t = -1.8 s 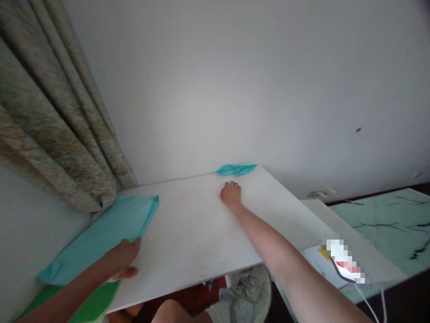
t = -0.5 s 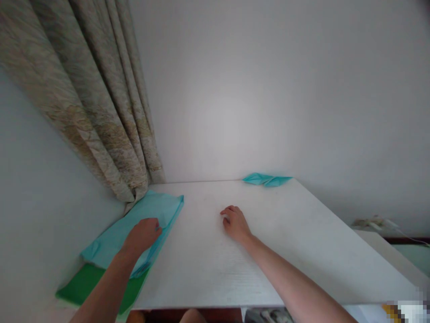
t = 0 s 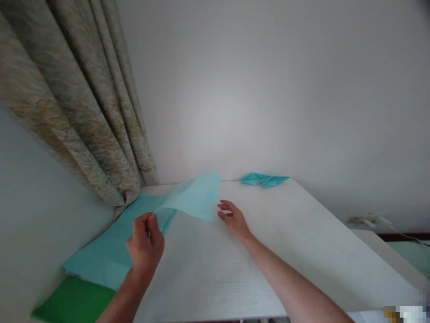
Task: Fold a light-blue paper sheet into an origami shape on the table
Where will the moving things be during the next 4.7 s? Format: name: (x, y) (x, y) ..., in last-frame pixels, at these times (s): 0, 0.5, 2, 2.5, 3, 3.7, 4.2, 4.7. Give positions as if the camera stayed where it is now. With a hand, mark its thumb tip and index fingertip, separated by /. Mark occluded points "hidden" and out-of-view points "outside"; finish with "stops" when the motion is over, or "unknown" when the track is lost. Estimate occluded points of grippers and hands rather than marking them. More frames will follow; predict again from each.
light-blue paper sheet: (191, 199) (207, 227) (187, 230) (204, 234) (209, 229) (207, 243) (208, 241) (199, 226)
left hand: (153, 216)/(153, 214) (181, 220)/(178, 222) (168, 222)/(164, 224) (184, 221)/(183, 222) (188, 226)/(190, 228) (184, 226)/(186, 221) (180, 219)/(184, 207) (182, 219)/(182, 221)
right hand: (220, 211)/(220, 201) (227, 212)/(227, 213) (231, 213)/(225, 211) (227, 217)/(227, 219) (229, 216)/(228, 215) (231, 215)/(227, 217) (230, 212)/(227, 212) (234, 210)/(228, 216)

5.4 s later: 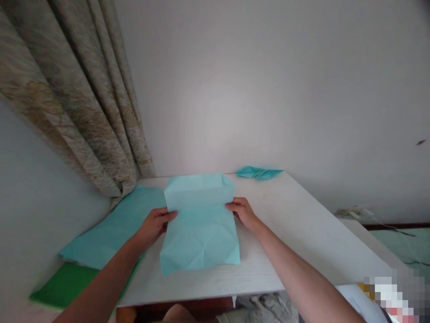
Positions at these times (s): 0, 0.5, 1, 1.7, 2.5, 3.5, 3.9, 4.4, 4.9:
light-blue paper sheet: (200, 220) (198, 230) (202, 227) (193, 212) (198, 202) (206, 213) (208, 227) stops
left hand: (179, 215)/(180, 215) (178, 213)/(179, 211) (174, 209)/(178, 208) (173, 204)/(169, 198) (186, 211)/(184, 207) (183, 218)/(178, 206) (204, 241)/(205, 223) (206, 239)/(204, 219) (205, 238)/(196, 218)
right hand: (225, 207)/(225, 208) (224, 207)/(226, 209) (228, 207)/(225, 202) (223, 205)/(224, 206) (224, 204)/(225, 194) (223, 205)/(224, 202) (224, 214)/(219, 199) (202, 233)/(200, 213) (209, 221)/(208, 205)

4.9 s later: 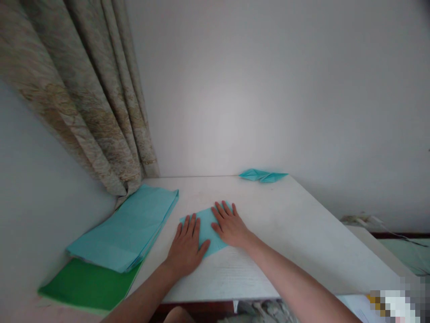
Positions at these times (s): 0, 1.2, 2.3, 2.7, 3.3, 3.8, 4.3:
light-blue paper sheet: (210, 229) (208, 228) (210, 229) (214, 232) (212, 211) (206, 216) (205, 213)
left hand: (208, 240)/(199, 219) (208, 237)/(195, 218) (211, 242)/(202, 220) (192, 239)/(203, 230) (197, 224)/(197, 231) (192, 214)/(194, 221) (192, 216)/(193, 210)
right hand: (212, 223)/(211, 206) (210, 226)/(206, 209) (215, 217)/(214, 205) (224, 212)/(225, 209) (240, 193)/(233, 206) (222, 212)/(227, 218) (223, 209)/(225, 190)

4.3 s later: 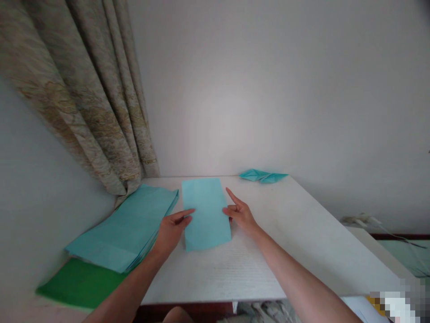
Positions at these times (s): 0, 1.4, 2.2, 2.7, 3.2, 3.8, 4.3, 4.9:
light-blue paper sheet: (206, 214) (218, 243) (207, 233) (209, 235) (204, 242) stops
left hand: (192, 216)/(193, 210) (200, 235)/(204, 225) (199, 233)/(203, 216) (202, 242)/(203, 221) (215, 280)/(210, 255) (219, 280)/(221, 255) (212, 278)/(215, 254) (211, 274)/(207, 252)
right hand: (224, 209)/(225, 190) (215, 221)/(214, 214) (205, 244)/(201, 219) (208, 235)/(202, 219) (201, 242)/(197, 228) (197, 236)/(194, 220) (201, 228)/(197, 214) (208, 252)/(194, 224)

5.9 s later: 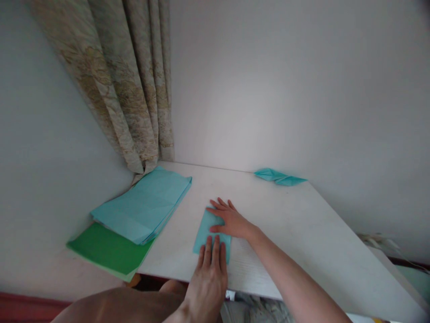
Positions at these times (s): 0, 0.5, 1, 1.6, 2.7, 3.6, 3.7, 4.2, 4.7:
left hand: (219, 267)/(224, 244) (222, 272)/(222, 242) (229, 276)/(234, 250) (213, 273)/(218, 238) (208, 230)/(207, 211) (188, 190)/(194, 209) (187, 195)/(189, 211) (215, 242)/(219, 222) (219, 251)/(219, 221)
right hand: (211, 230)/(207, 208) (218, 223)/(218, 200) (213, 219)/(211, 204) (212, 214)/(213, 198) (221, 211)/(223, 209) (220, 211)/(218, 205) (222, 210)/(218, 205) (226, 209)/(222, 202) (222, 212)/(218, 213)

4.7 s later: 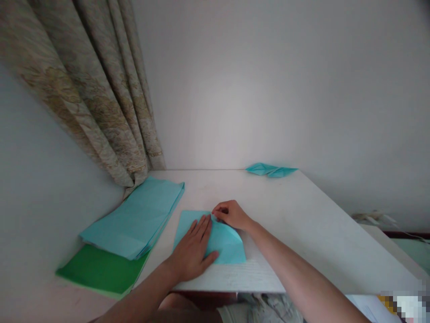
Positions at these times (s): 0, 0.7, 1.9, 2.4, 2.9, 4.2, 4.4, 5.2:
left hand: (216, 253)/(214, 223) (210, 235)/(211, 219) (205, 286)/(212, 243) (207, 281)/(208, 238) (207, 278)/(222, 240) (206, 279)/(221, 239) (207, 279)/(214, 238) (216, 278)/(214, 238)
right hand: (216, 213)/(212, 215) (211, 221)/(209, 211) (212, 232)/(214, 202) (223, 248)/(212, 205) (238, 254)/(219, 205) (210, 211)/(223, 194) (211, 214)/(221, 194) (216, 234)/(215, 208)

